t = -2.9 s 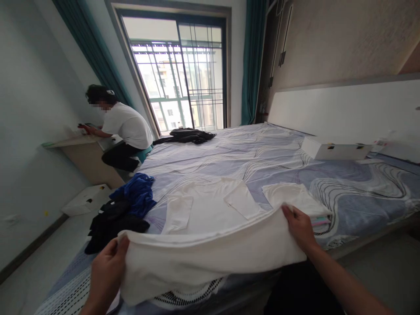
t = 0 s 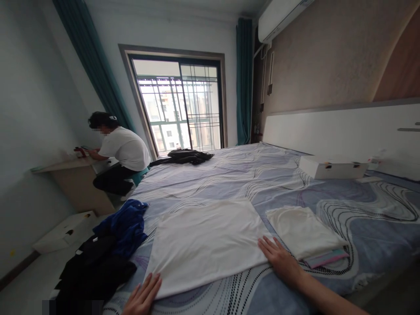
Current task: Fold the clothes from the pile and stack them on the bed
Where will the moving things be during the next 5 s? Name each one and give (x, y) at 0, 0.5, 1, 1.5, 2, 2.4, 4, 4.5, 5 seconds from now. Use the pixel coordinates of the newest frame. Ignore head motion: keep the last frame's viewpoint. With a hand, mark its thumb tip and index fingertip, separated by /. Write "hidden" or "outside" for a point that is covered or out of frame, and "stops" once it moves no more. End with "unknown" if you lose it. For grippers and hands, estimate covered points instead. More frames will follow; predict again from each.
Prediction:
white T-shirt: (209, 245) (212, 280) (211, 279) (208, 267) (209, 259) (207, 259) (208, 262) (215, 259) (236, 243)
right hand: (277, 258)/(255, 244) (317, 311)/(290, 298) (292, 259)/(290, 262) (265, 226)/(266, 231) (255, 224)/(252, 217) (208, 250)/(210, 236) (178, 309)/(173, 279) (150, 286)/(147, 271) (249, 223)/(245, 223)

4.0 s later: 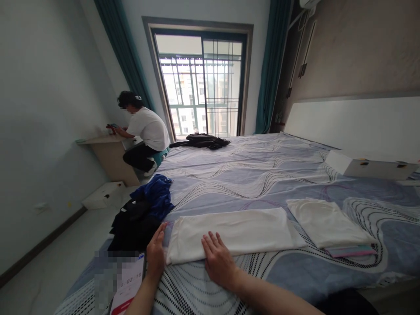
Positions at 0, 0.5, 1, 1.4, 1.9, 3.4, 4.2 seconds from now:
white T-shirt: (230, 233) (236, 232) (264, 220) (271, 224) (274, 224) (228, 250) (230, 250)
right hand: (205, 264)/(200, 241) (181, 243)/(178, 232) (273, 205)/(267, 205) (291, 223)/(290, 221) (289, 223)/(288, 223) (249, 231)/(253, 218) (230, 240)/(231, 224)

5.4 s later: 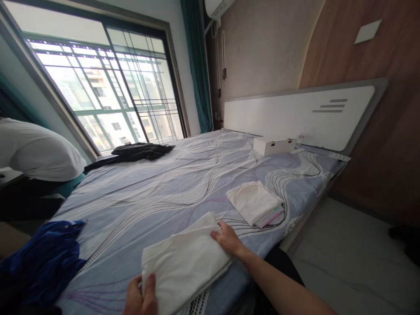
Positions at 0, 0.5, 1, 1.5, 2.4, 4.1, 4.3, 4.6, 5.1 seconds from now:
white T-shirt: (186, 262) (253, 194) (254, 194) (254, 199) stops
black T-shirt with red logo: outside outside outside outside outside (137, 262) (141, 260) (162, 261) (163, 280)
left hand: (151, 270)/(148, 276) (233, 203)/(225, 199) (243, 216)/(245, 203) (248, 227)/(249, 214) (172, 281)/(171, 257) (152, 263)/(142, 250) (117, 285)/(110, 274) (127, 283)/(125, 273) outside
right hand: (212, 233)/(213, 229) (260, 182)/(263, 174) (237, 197)/(237, 187) (248, 190)/(253, 184) (174, 273)/(169, 256) (186, 231)/(181, 231) unknown

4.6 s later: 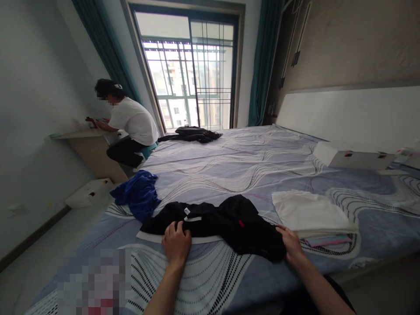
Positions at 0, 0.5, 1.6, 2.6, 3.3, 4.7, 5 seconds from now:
black T-shirt with red logo: (213, 226) (214, 240) (225, 253) (230, 269) (221, 237) (231, 276) (228, 267)
left hand: (183, 229)/(181, 222) (176, 284)/(180, 288) (218, 278)/(221, 246) outside (255, 270)/(252, 266) (199, 240)/(197, 229) (188, 234)/(189, 235)
right hand: (274, 228)/(275, 225) (242, 233)/(241, 231) (234, 293)/(229, 265) (278, 247)/(277, 258) (213, 206)/(203, 193) (266, 234)/(266, 236) (276, 231)/(272, 227)

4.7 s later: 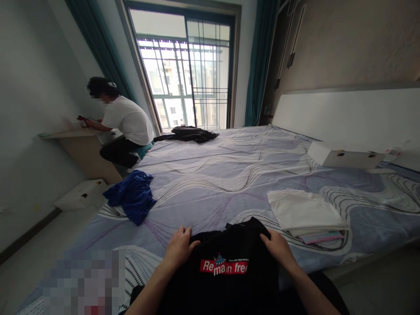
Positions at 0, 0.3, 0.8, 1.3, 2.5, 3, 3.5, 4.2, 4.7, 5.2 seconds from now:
black T-shirt with red logo: (226, 276) (223, 269) (210, 218) (208, 213) (209, 229) (211, 241) (211, 244) (210, 229) (215, 225) (215, 221)
left hand: (195, 240)/(193, 230) (183, 234)/(184, 236) (172, 182)/(170, 185) (180, 173)/(175, 176) (186, 222)/(183, 210) (148, 257)/(146, 261) unknown
right hand: (261, 232)/(261, 235) (271, 229)/(267, 226) (238, 172)/(241, 174) (228, 167)/(233, 168) (232, 213)/(234, 202) (272, 233)/(272, 241) (259, 249)/(257, 232) (226, 198)/(229, 190) unknown

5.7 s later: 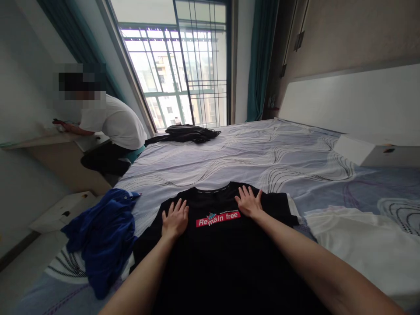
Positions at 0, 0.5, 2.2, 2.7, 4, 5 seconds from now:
black T-shirt with red logo: (222, 261) (218, 232) (224, 281) (226, 281) (226, 254) (220, 257)
left hand: (187, 208)/(185, 200) (179, 177)/(178, 177) unknown
right hand: (236, 196)/(240, 187) (234, 167)/(236, 166) outside outside/(307, 289) (277, 191)/(284, 192) (243, 215)/(233, 194)

